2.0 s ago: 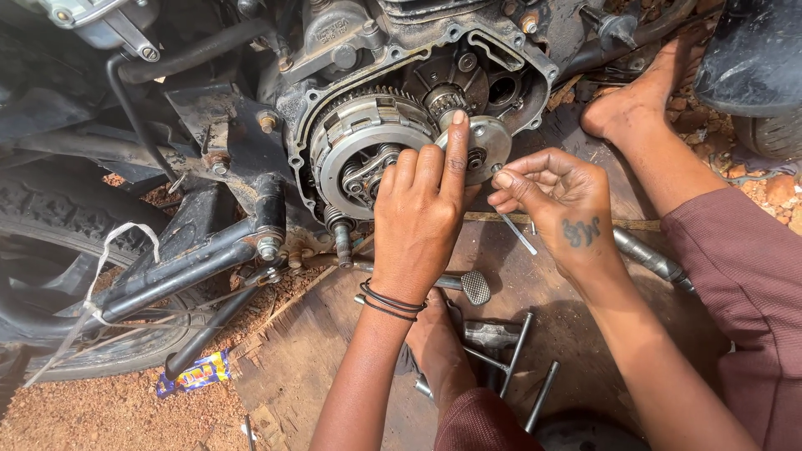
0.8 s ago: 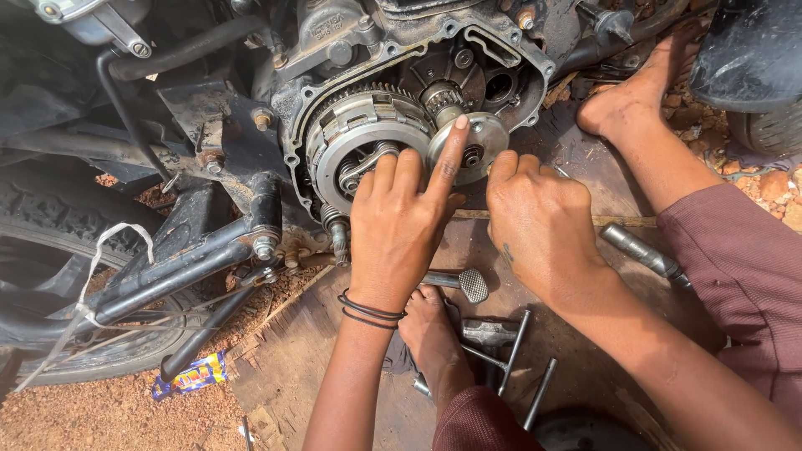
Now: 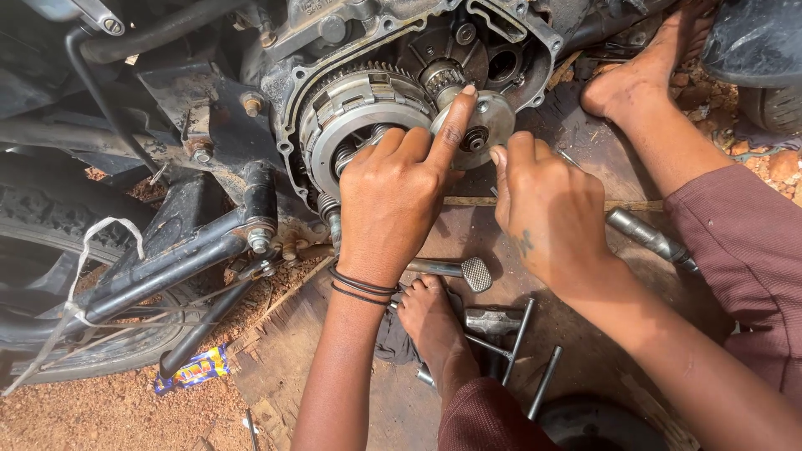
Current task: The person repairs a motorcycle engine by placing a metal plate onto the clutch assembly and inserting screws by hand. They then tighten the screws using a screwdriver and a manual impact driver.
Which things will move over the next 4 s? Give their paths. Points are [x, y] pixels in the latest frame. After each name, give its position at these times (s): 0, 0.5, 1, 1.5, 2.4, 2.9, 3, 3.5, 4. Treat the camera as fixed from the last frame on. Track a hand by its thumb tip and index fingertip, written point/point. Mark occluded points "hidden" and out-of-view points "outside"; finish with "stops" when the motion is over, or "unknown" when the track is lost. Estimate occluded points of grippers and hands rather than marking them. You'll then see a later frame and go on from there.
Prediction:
left hand: [445, 163]/[468, 83] [451, 163]/[469, 82] [445, 158]/[459, 84] [452, 161]/[465, 84] [428, 150]/[464, 80] [434, 152]/[467, 82] [435, 153]/[468, 82] [436, 157]/[467, 84] [440, 157]/[473, 85]
right hand: [496, 153]/[512, 173] [491, 159]/[505, 175] [495, 152]/[505, 176] [494, 148]/[500, 170] [521, 171]/[528, 166] [487, 165]/[514, 179] [486, 161]/[505, 179] [503, 149]/[523, 171] [496, 163]/[517, 180]

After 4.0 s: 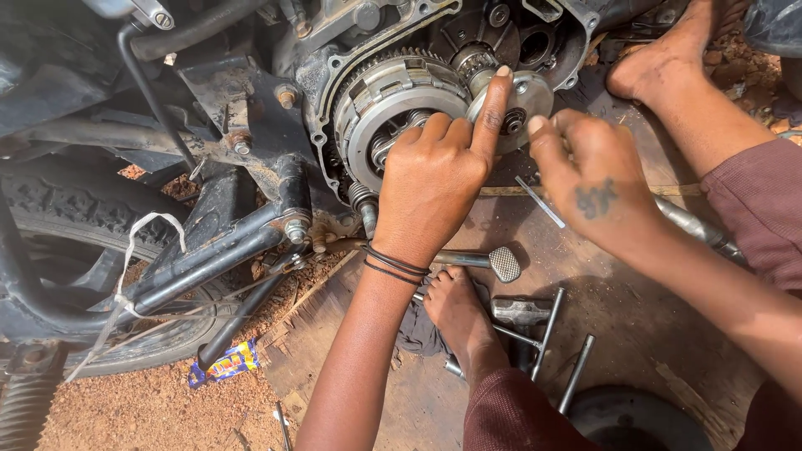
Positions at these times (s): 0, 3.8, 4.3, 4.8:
hexagonal steel screwdriver bit: hidden hidden [536, 207] [522, 181]
left hand: [465, 141]/[498, 64] [486, 142]/[482, 136] [509, 194]/[494, 143] [513, 192]/[497, 144]
right hand: [522, 144]/[544, 160] outside outside [717, 50]/[651, 42]

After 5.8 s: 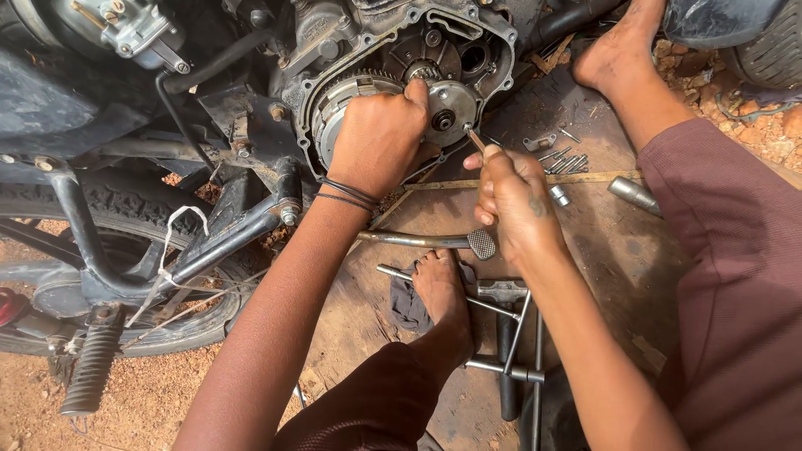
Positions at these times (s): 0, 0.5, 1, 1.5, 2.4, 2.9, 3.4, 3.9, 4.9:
hexagonal steel screwdriver bit: [477, 142] [472, 145] hidden hidden [525, 227] [527, 226] [518, 237] [534, 234] hidden
small silver screw: [467, 127] [470, 132] [465, 128] [456, 128] [439, 127] stops
left hand: [433, 149]/[409, 106] [432, 152]/[408, 109] [430, 152]/[403, 108] [423, 144]/[433, 75] [454, 153]/[428, 91] [465, 131]/[402, 110] [470, 120]/[400, 123] [409, 147]/[418, 78] [441, 149]/[417, 90]
right hand: [492, 147]/[475, 164] [487, 145]/[469, 147] [475, 184]/[478, 134] [465, 126]/[464, 157] [513, 186]/[499, 208] [511, 185]/[498, 207] [506, 198]/[495, 219] [519, 197]/[509, 217] [502, 171]/[496, 190]

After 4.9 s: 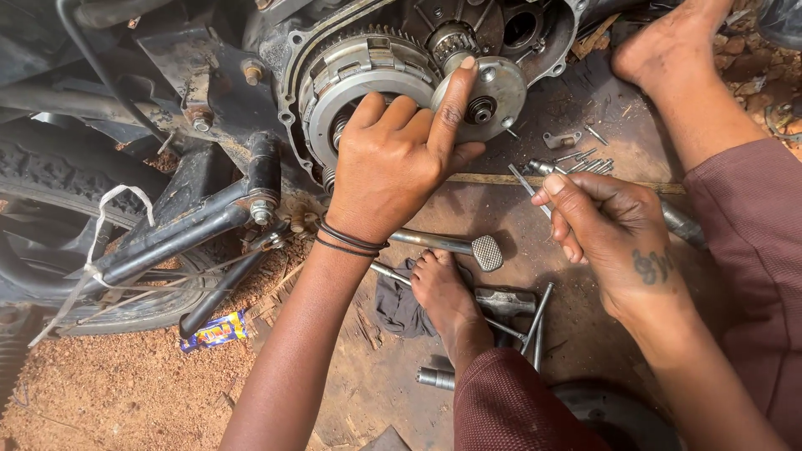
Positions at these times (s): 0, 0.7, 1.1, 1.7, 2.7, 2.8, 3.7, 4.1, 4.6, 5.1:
hexagonal steel screwdriver bit: hidden [518, 142] [514, 136] [514, 134] [525, 189] [535, 188] [530, 172] [532, 160] [538, 180] [545, 173]
left hand: [474, 145]/[461, 61] [475, 146]/[464, 53] [475, 150]/[470, 52] [475, 151]/[470, 53] [470, 160]/[435, 93] [473, 183]/[450, 149] [500, 129]/[531, 141] [511, 129]/[540, 138] [518, 143]/[545, 157] [515, 131]/[565, 150]
right hand: [553, 183]/[538, 204] [527, 160]/[517, 175] [514, 148]/[508, 165] [517, 143]/[506, 163] [521, 122]/[515, 131] [521, 120]/[516, 129] [530, 198]/[526, 203] [527, 196]/[544, 223] [532, 206]/[525, 229] [571, 173]/[536, 188]

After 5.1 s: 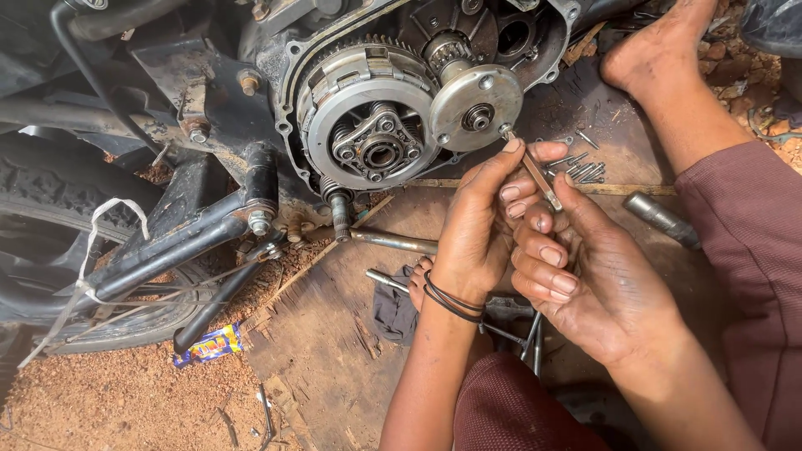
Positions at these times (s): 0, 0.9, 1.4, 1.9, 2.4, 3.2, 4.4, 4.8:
hexagonal steel screwdriver bit: [538, 177] [519, 165] [511, 204] [479, 239] [487, 235] [476, 236] [476, 247] [480, 241]
small silver screw: [506, 129] [496, 129] [448, 198] [450, 238] [455, 231] stops
left hand: [508, 137]/[556, 154] [491, 152]/[533, 151] [433, 200]/[458, 192] [432, 196]/[458, 199] [446, 187]/[477, 196] [433, 192]/[457, 195] [442, 189]/[461, 194] [435, 190]/[451, 199]
right hand: [563, 176]/[529, 191] [556, 175]/[549, 217] [543, 241]/[537, 282] [503, 284]/[490, 311] [500, 281]/[494, 293] [494, 282]/[490, 293] [488, 288]/[499, 277] [493, 285]/[503, 271]

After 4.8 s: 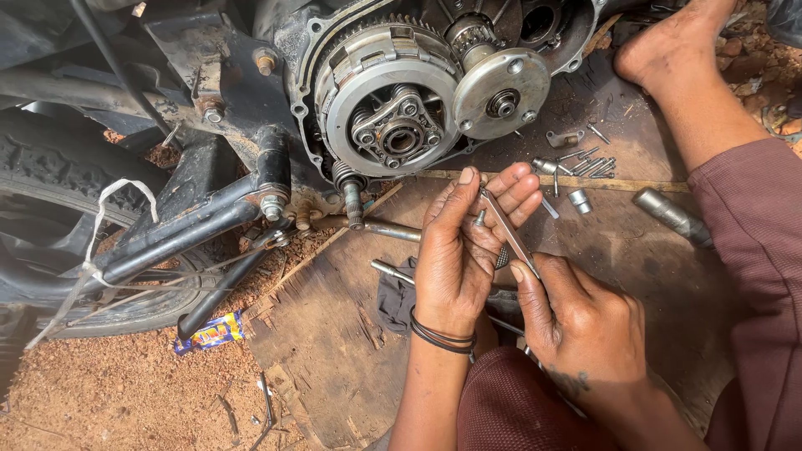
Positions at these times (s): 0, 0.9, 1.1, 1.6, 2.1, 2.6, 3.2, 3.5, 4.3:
hexagonal steel screwdriver bit: [509, 231] [493, 175] [489, 170] [490, 168] [487, 172] [490, 175] [486, 167] [490, 180] [491, 168]
small silver screw: [480, 218] [473, 185] [471, 185] [474, 204] [467, 198] [465, 204] [466, 190] [463, 189] [464, 184]
left hand: [465, 176]/[483, 186] [460, 141]/[491, 136] [456, 140]/[489, 136] [469, 160]/[504, 154] [460, 146]/[479, 154] [472, 152]/[497, 148] [461, 143]/[493, 130] [458, 140]/[489, 132] [460, 134]/[490, 130]
right hand: [522, 276]/[531, 262] [500, 227]/[517, 242] [492, 219]/[509, 242] [530, 197]/[496, 236] [485, 217]/[507, 213] [493, 214]/[500, 251] [504, 188]/[496, 231] [487, 218]/[497, 244] [488, 220]/[523, 234]

